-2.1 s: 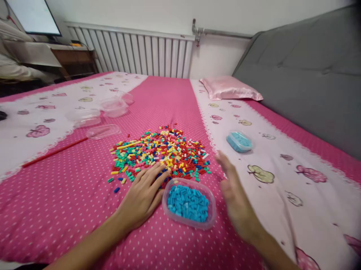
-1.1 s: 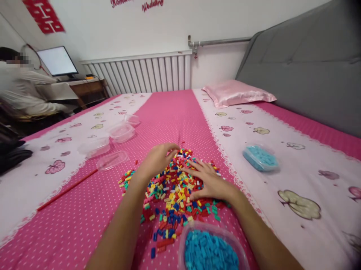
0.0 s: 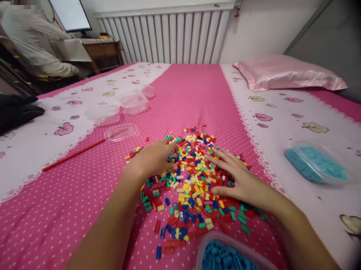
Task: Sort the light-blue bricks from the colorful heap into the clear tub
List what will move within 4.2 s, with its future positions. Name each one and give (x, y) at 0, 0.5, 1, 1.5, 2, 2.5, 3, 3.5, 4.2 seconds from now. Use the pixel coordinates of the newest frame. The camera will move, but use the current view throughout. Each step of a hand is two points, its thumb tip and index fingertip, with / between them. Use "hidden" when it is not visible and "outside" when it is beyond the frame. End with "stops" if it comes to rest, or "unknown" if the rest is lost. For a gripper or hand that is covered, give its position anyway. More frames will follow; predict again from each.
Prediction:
left hand: (175, 167)/(177, 151) (196, 169)/(199, 152) (205, 185)/(222, 170) (231, 179)/(227, 180) (235, 177)/(235, 177) (231, 176)/(235, 180) (226, 175)/(232, 178) (230, 173)/(233, 173) (233, 181)/(230, 185)
right hand: (208, 189)/(203, 158) (234, 162)/(227, 151) (242, 172)/(237, 169) (248, 159)/(242, 158) (245, 175)/(240, 176) (279, 154)/(280, 146) (249, 198)/(244, 196) (247, 194)/(238, 191) (253, 183)/(253, 195)

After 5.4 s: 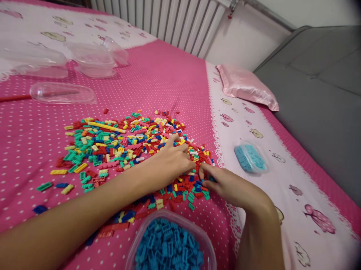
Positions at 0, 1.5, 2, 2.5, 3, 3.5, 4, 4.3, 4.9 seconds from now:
handful of light-blue bricks: hidden (215, 171) (209, 177) (213, 154) hidden hidden hidden (230, 152) (229, 155)
left hand: (191, 170)/(186, 173) (190, 155)/(190, 151) (188, 154)/(188, 150) (186, 133)/(185, 133) (204, 160)/(209, 160) (201, 162)/(206, 161) (170, 134)/(173, 136) (173, 143)/(173, 145) (171, 139)/(170, 142)
right hand: (205, 182)/(204, 182) (200, 182)/(198, 180) (204, 194)/(200, 187) (206, 155)/(207, 158) (195, 144)/(197, 149) (188, 158)/(198, 158) (223, 143)/(231, 140) (223, 146)/(230, 138) (229, 149)/(230, 131)

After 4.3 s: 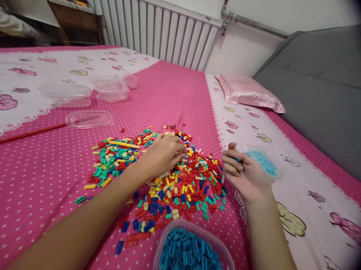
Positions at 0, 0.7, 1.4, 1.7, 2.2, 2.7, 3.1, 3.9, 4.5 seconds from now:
handful of light-blue bricks: (238, 160) (238, 163) (243, 162) (234, 161) (205, 166) (237, 164) (236, 164) stops
left hand: (184, 153)/(183, 155) (181, 150)/(181, 153) (187, 170)/(186, 145) (186, 158)/(185, 160) (201, 154)/(197, 146) (214, 219)/(219, 188) (191, 204)/(208, 184) (163, 146)/(179, 141) (187, 164)/(198, 165)
right hand: (231, 155)/(237, 146) (237, 157)/(237, 139) (249, 155)/(244, 139) (239, 154)/(233, 139) (207, 155)/(197, 143) (239, 157)/(246, 152) (238, 157)/(244, 152) (236, 154)/(241, 149) (233, 157)/(237, 151)

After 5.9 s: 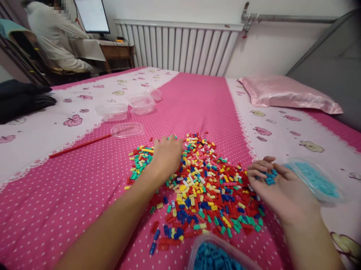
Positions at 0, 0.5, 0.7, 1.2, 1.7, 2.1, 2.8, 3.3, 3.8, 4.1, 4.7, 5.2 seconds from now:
handful of light-blue bricks: (270, 177) (259, 177) (245, 176) (244, 176) (247, 176) (249, 176) (250, 176) (229, 183) (236, 185) (240, 186) (249, 189) (227, 185)
left hand: (178, 148)/(179, 146) (179, 146)/(178, 147) (216, 159)/(215, 156) (166, 159)/(168, 159) (163, 164)/(170, 166) (168, 167)/(173, 164) (174, 160)/(180, 157) (233, 167)/(223, 164) (158, 161)/(160, 161) (160, 156)/(161, 160) (172, 154)/(173, 154) (213, 168)/(212, 162)
right hand: (269, 168)/(274, 161) (261, 169)/(261, 158) (246, 168)/(237, 156) (244, 169)/(237, 154) (247, 168)/(242, 154) (249, 168)/(245, 155) (249, 168)/(245, 155) (227, 169)/(227, 161) (232, 170)/(243, 172) (230, 170)/(237, 168) (232, 169)/(236, 164) (220, 171)/(219, 163)

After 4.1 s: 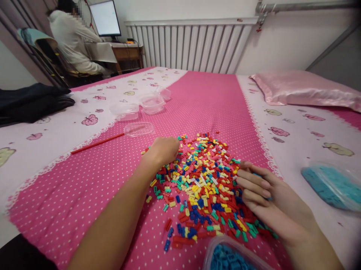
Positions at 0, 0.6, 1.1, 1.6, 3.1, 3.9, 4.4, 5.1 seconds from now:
handful of light-blue bricks: (257, 188) (267, 191) (242, 186) (252, 187) (245, 182) (245, 182) (239, 185) (241, 184)
left hand: (172, 154)/(172, 158) (184, 153)/(184, 153) (228, 168)/(227, 162) (175, 156)/(176, 157) (191, 161)/(192, 160) (208, 154)/(206, 154) (231, 174)/(233, 169) (222, 164)/(226, 165)
right hand: (245, 170)/(254, 169) (247, 170)/(253, 165) (233, 171)/(233, 163) (243, 173)/(243, 161) (242, 170)/(230, 157) (242, 170)/(230, 158) (236, 170)/(223, 158) (238, 172)/(231, 158)

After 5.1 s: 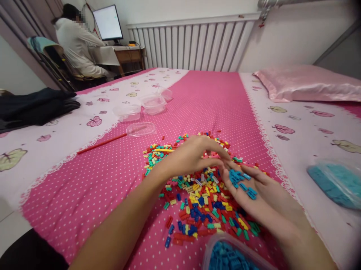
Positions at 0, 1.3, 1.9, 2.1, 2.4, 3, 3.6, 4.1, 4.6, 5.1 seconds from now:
handful of light-blue bricks: (241, 182) (242, 182) (248, 180) stops
left hand: (221, 162)/(225, 163) (230, 172)/(236, 166) (171, 172)/(178, 170) (171, 171)/(177, 172) (176, 166)/(180, 167) (179, 173)/(180, 175) (181, 177)/(183, 177) (184, 184)/(183, 179) (181, 178)/(181, 180) (190, 186)/(185, 180)
right hand: (238, 170)/(231, 157) (240, 171)/(235, 158) (245, 170)/(236, 156) stops

